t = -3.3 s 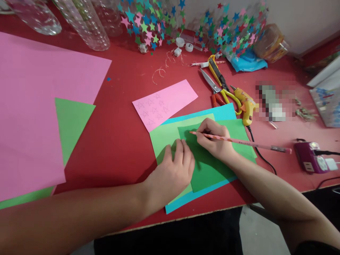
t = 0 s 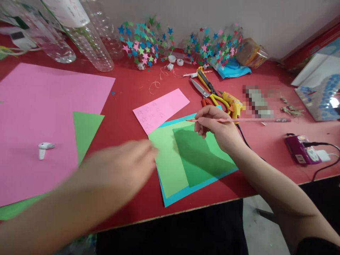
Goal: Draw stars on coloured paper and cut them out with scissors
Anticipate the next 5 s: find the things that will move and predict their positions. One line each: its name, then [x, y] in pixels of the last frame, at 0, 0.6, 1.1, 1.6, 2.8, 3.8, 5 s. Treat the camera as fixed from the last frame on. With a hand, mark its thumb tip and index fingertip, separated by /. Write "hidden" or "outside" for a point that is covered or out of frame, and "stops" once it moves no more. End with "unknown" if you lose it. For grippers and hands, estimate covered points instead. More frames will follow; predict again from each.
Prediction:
long pink pencil: [237, 120] [230, 129] [228, 147] [226, 144] [233, 149] [229, 148] [232, 148]
left hand: [132, 159]/[147, 153] [187, 174]/[187, 155] [183, 173]/[187, 159] stops
right hand: [198, 119]/[197, 120] [194, 131]/[197, 131] [191, 145]/[192, 147] [190, 146]/[193, 149] [192, 145]/[195, 146] [191, 146]/[192, 148] [193, 143]/[195, 145]

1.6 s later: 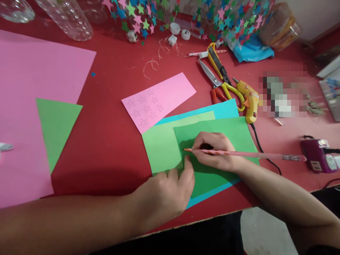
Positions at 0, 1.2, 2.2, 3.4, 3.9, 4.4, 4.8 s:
long pink pencil: [244, 154] [252, 161] [247, 159] [252, 161] [255, 160] [254, 166] [248, 167]
right hand: [195, 151]/[199, 156] [197, 148]/[201, 152] [195, 150]/[197, 153] [199, 146]/[202, 150] [201, 146]/[204, 150] [198, 149]/[201, 154] [196, 153]/[197, 158]

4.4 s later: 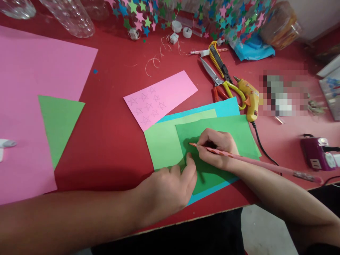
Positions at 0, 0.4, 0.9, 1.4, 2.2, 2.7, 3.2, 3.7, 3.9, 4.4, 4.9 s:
long pink pencil: [255, 162] [249, 164] [253, 150] [253, 158] [246, 152] [248, 152] [254, 156] [258, 156] [259, 156] [247, 156] [244, 158]
dark green paper sheet: [216, 154] [216, 154] [216, 154] [218, 145] stops
left hand: [185, 176]/[191, 164] [185, 177]/[190, 164] [184, 177]/[191, 164] [184, 170]/[188, 155] [181, 174]/[187, 165] stops
right hand: [200, 147]/[203, 151] [197, 151]/[199, 155] [199, 142]/[202, 144] [201, 143]/[202, 143] [197, 148]/[198, 152] [196, 142]/[199, 145] [199, 145]/[203, 148] [202, 148]/[204, 152] [202, 148]/[204, 153] [197, 147]/[198, 151] [194, 147]/[195, 150]

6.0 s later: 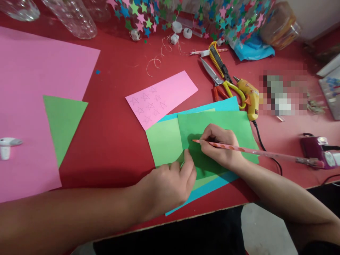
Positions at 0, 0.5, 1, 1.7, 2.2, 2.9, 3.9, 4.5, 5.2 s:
long pink pencil: [258, 152] [253, 159] [248, 160] [254, 156] [246, 154] [248, 154] [256, 154] [251, 155] [241, 156]
dark green paper sheet: [217, 144] [217, 144] [217, 144] [215, 137] stops
right hand: [202, 141]/[206, 145] [199, 145]/[202, 150] [197, 150]/[197, 154] [200, 146]/[203, 147] [196, 151]/[197, 153] [197, 144]/[200, 148] [202, 150]/[205, 154] [197, 149]/[200, 153] [193, 149]/[195, 152]

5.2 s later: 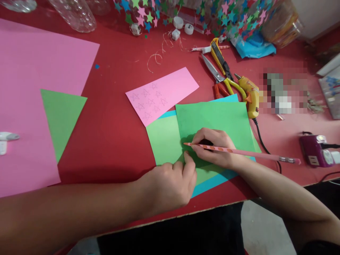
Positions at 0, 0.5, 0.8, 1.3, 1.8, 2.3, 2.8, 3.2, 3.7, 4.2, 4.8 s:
long pink pencil: [242, 152] [249, 153] [254, 153] [258, 153] [252, 159] [251, 153] [248, 156] [264, 139] [255, 139] [260, 156] [249, 149]
dark green paper sheet: [215, 133] [215, 133] [215, 133] [215, 133] [215, 133] [215, 133] [215, 133] [215, 133] [216, 128] [216, 124] [215, 123]
left hand: [185, 172]/[188, 164] [186, 173]/[187, 165] [186, 172]/[188, 164] [185, 171]/[187, 164] [185, 173]/[188, 164] [186, 172]/[188, 164] [185, 172]/[188, 164] [182, 172]/[187, 163] [181, 155]/[186, 148] [188, 148]/[186, 117] [183, 146]/[186, 118]
right hand: [193, 146]/[196, 148] [198, 144]/[201, 149] [201, 142]/[206, 146] [203, 143]/[207, 147] [198, 148]/[200, 152] [196, 147]/[199, 152] [194, 150]/[198, 153] [211, 125]/[213, 130] [204, 126]/[208, 127] [204, 146]/[205, 146] [199, 145]/[201, 149]

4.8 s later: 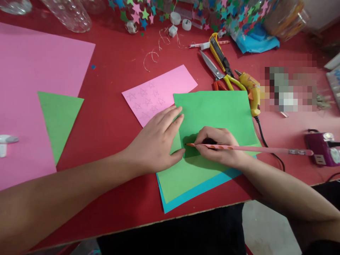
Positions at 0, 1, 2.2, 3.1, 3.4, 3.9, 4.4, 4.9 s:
long pink pencil: [250, 149] [250, 149] [258, 150] [246, 156] [254, 155] [263, 153] [259, 156] [252, 160]
right hand: [198, 145]/[199, 149] [197, 140]/[201, 143] [201, 145]/[204, 150] [195, 145]/[196, 149] [199, 143]/[200, 147] [202, 141]/[206, 145] [202, 144]/[204, 148] [197, 148]/[200, 153]

